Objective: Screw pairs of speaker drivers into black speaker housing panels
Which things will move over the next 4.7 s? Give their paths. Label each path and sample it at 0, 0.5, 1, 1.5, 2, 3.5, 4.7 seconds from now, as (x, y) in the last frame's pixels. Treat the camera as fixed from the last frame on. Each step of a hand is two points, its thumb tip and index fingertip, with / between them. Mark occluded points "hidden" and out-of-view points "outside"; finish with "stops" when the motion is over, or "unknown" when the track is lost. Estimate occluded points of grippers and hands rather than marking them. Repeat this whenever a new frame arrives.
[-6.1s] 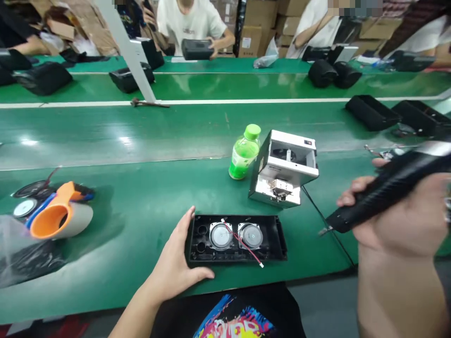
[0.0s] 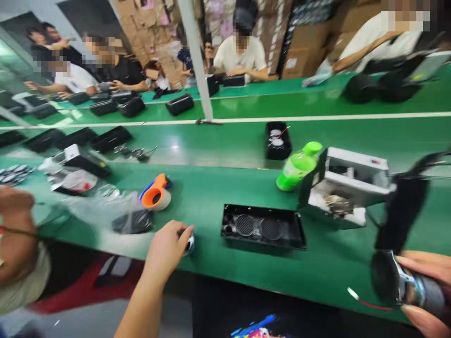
round speaker driver with red wire: (187, 242) (191, 237) (191, 239) (192, 246) (219, 223) (247, 226) (247, 226)
round speaker driver with red wire: hidden (359, 279) (350, 282) hidden hidden (270, 220) (271, 229)
left hand: (193, 227)/(189, 238) (179, 243)/(194, 229) (197, 238)/(197, 231) (190, 247)/(199, 237) (208, 232)/(222, 223) (244, 231)/(250, 221) (243, 230)/(254, 216)

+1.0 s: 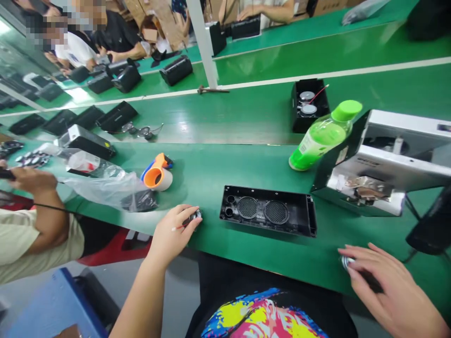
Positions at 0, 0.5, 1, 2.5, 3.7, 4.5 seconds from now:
round speaker driver with red wire: (192, 218) (193, 225) (215, 205) (249, 207) stops
round speaker driver with red wire: (361, 272) hidden hidden (273, 203) (274, 213) (274, 211)
left hand: (197, 218)/(198, 211) (191, 225)/(200, 217) (203, 214)/(218, 206) (244, 213)/(252, 203) (243, 212)/(256, 198) (240, 226)/(235, 177)

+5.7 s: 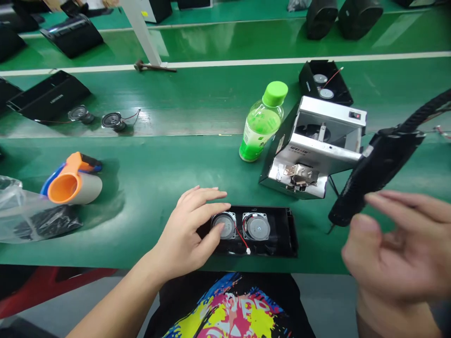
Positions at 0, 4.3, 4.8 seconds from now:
left hand: (221, 221)/(231, 209) (257, 236)/(257, 215) (258, 234)/(257, 216)

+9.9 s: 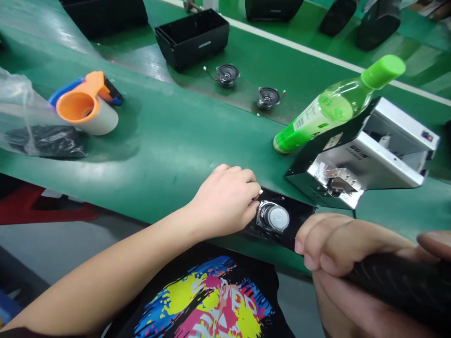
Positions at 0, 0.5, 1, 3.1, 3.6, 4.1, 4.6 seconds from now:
black electric screwdriver: hidden hidden (324, 300) (401, 174) (401, 164) (400, 152) (413, 158)
left hand: (258, 199)/(250, 200) (258, 200)/(250, 200) (251, 207)/(249, 205) (238, 214)/(248, 199) stops

